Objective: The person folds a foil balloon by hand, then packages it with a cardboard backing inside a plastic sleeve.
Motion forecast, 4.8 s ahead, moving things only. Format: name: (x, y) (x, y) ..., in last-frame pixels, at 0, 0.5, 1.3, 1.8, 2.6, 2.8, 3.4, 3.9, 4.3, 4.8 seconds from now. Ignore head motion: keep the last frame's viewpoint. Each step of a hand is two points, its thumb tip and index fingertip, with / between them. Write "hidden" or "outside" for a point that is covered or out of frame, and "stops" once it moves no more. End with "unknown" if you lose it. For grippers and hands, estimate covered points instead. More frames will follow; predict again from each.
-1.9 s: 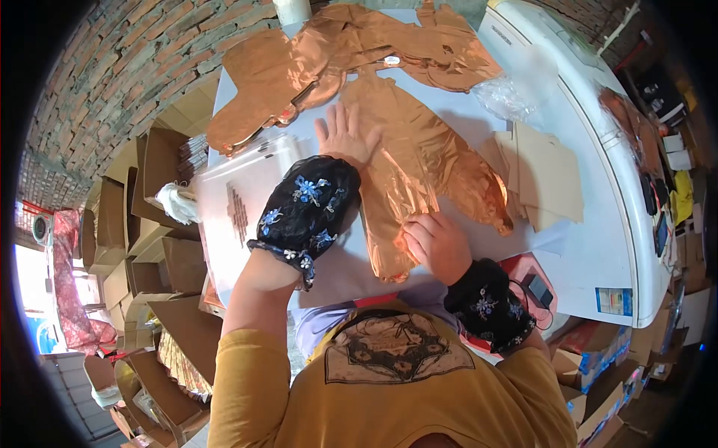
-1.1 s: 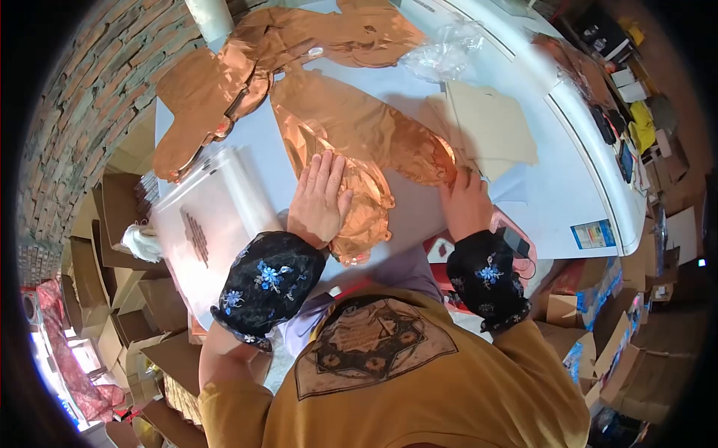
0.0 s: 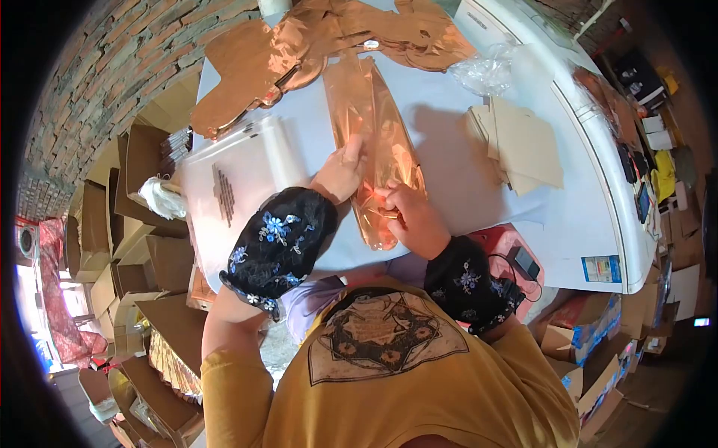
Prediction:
copper foil balloon: (377, 148) (375, 152) (375, 143) (379, 145) (372, 134) (373, 134) (374, 132) (376, 134) (375, 136) (379, 148)
left hand: (361, 157)/(366, 141) (361, 162)/(371, 130) (357, 158)/(364, 130) (366, 144)/(364, 119) (371, 148)/(370, 121) stops
right hand: (389, 216)/(386, 200) (378, 231)/(381, 208) (386, 208)/(384, 188) (386, 211)/(382, 190) (372, 143)/(382, 113) (373, 134)/(380, 106) (365, 106)/(378, 79) (365, 96)/(382, 72) (331, 112)/(329, 90) (382, 131)/(372, 104)

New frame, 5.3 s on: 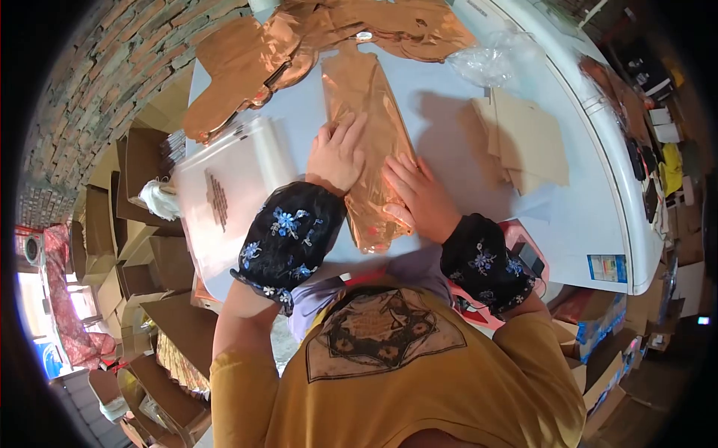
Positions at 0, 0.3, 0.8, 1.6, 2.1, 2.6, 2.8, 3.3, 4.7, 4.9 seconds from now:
left hand: (360, 148)/(362, 115) (354, 143)/(358, 111) (340, 211)/(349, 185) (345, 212)/(351, 188) (348, 210)/(350, 189) (359, 203)/(359, 173) (372, 204)/(367, 168) (371, 204)/(366, 170) stops
right hand: (388, 209)/(389, 168) (372, 219)/(372, 178) (371, 218)/(372, 177) (375, 221)/(372, 179) (376, 221)/(373, 180) (376, 219)/(373, 178) (377, 218)/(375, 178) (384, 141)/(379, 121) (415, 203)/(408, 171) (470, 161)/(479, 127)

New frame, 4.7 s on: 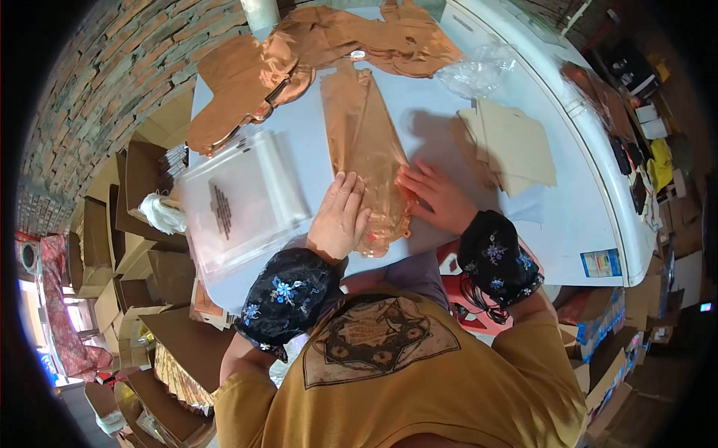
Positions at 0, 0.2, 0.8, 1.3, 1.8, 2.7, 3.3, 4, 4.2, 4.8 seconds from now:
copper foil balloon: (366, 157) (371, 158) (367, 155) (372, 178) (371, 179) (374, 177) (376, 176) (365, 127) (362, 127) (354, 126)
beige cardboard backing card: (517, 144) (517, 144) (520, 148) (369, 125) (345, 135) (349, 130) (349, 130) (320, 121) (318, 122) (314, 132)
left hand: (364, 210)/(360, 183) (365, 210)/(362, 183) (365, 209)/(360, 182) (364, 211)/(360, 184) (364, 211)/(360, 182) (349, 196)/(356, 193) (342, 177)/(351, 152) (342, 149)/(330, 151) (340, 150)/(327, 152) (331, 149)/(314, 140)
right hand: (410, 209)/(402, 179) (459, 167)/(466, 135) (550, 151)/(562, 155) (416, 129)/(421, 125) (383, 144)/(362, 139) (385, 143)/(362, 134) (383, 143)/(361, 134) (387, 138)/(375, 118) (386, 127)/(378, 111) (375, 173)/(367, 139)

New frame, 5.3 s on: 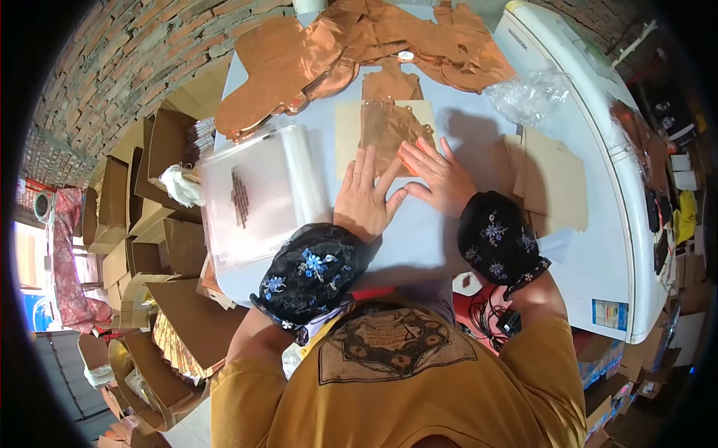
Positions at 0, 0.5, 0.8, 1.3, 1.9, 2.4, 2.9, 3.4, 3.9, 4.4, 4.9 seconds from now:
copper foil balloon: (393, 132) (392, 127) (388, 136) (391, 135) (392, 128) (390, 129) (392, 123) (393, 126) (395, 129) (388, 98) (391, 93)
beige cardboard backing card: (350, 134) (350, 134) (350, 134) (350, 134) (350, 134) (350, 134) (350, 134) (350, 134) (429, 91) (393, 154) (397, 148)
left hand: (404, 191)/(393, 156) (402, 189)/(395, 156) (392, 295)/(406, 282) (363, 299)/(370, 292) (370, 260)/(373, 250) (311, 334)/(314, 328) (400, 195)/(388, 155) unknown
right hand: (409, 188)/(406, 151) (410, 184)/(406, 149) (409, 184)/(403, 149) (412, 186)/(403, 151) (412, 194)/(405, 151) (410, 187)/(404, 151) (410, 188)/(406, 151) (428, 115)/(434, 114) (476, 91)/(480, 94) (434, 127)/(438, 110) (396, 152)/(389, 131)

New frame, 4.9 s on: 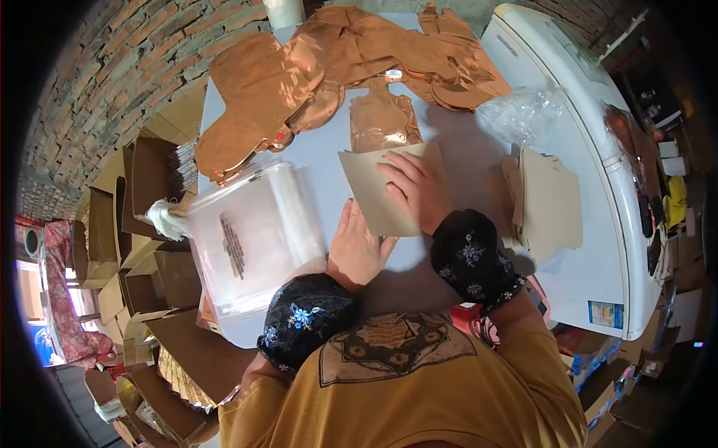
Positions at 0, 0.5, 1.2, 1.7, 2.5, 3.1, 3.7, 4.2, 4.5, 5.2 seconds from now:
copper foil balloon: (384, 125) (385, 121) (390, 115) (389, 122) (398, 149) (403, 178) (399, 185) (402, 186) stops
beige cardboard backing card: (395, 190) (395, 200) (394, 197) (394, 200) (392, 202) (382, 218) (383, 222) (383, 222) (393, 219) (460, 261)
left hand: (392, 232)/(387, 203) (348, 141)/(342, 136) (373, 123)/(367, 124) (365, 134)/(371, 116) (368, 147)/(380, 135) (378, 182)/(385, 158) (385, 186)/(380, 177) (397, 189)/(398, 156) (396, 188)/(399, 155) (396, 189)/(404, 162)
right hand: (392, 189)/(384, 167) (390, 188)/(384, 166) (391, 189)/(384, 166) (391, 189)/(385, 165) (391, 194)/(391, 168) (410, 179)/(410, 169) (414, 174)/(412, 151) (409, 182)/(411, 153) (442, 206)/(453, 179) (499, 278)/(503, 276)

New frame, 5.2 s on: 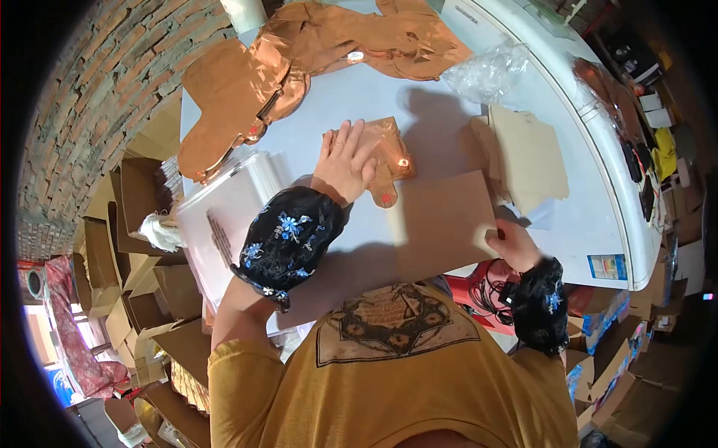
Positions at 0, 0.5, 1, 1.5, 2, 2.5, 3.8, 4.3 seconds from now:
copper foil balloon: (379, 155) (381, 156) (383, 155) (373, 149) (373, 151) (366, 157) (428, 170) (420, 172)
beige cardboard backing card: (444, 224) (506, 157) (514, 155) stops
left hand: (369, 161)/(374, 135) (375, 164)/(380, 137) (375, 166)/(382, 139) (373, 157)/(369, 135) (374, 167)/(367, 142) (350, 141)/(338, 132) (373, 155)/(369, 162) (394, 204)/(390, 205)
right hand: (487, 236)/(491, 234) (554, 191)/(545, 184) (483, 187)/(484, 167) (385, 180)/(391, 173) (381, 195)/(380, 188) (375, 196)/(380, 187) (449, 180)/(440, 179) (441, 183)/(430, 182)

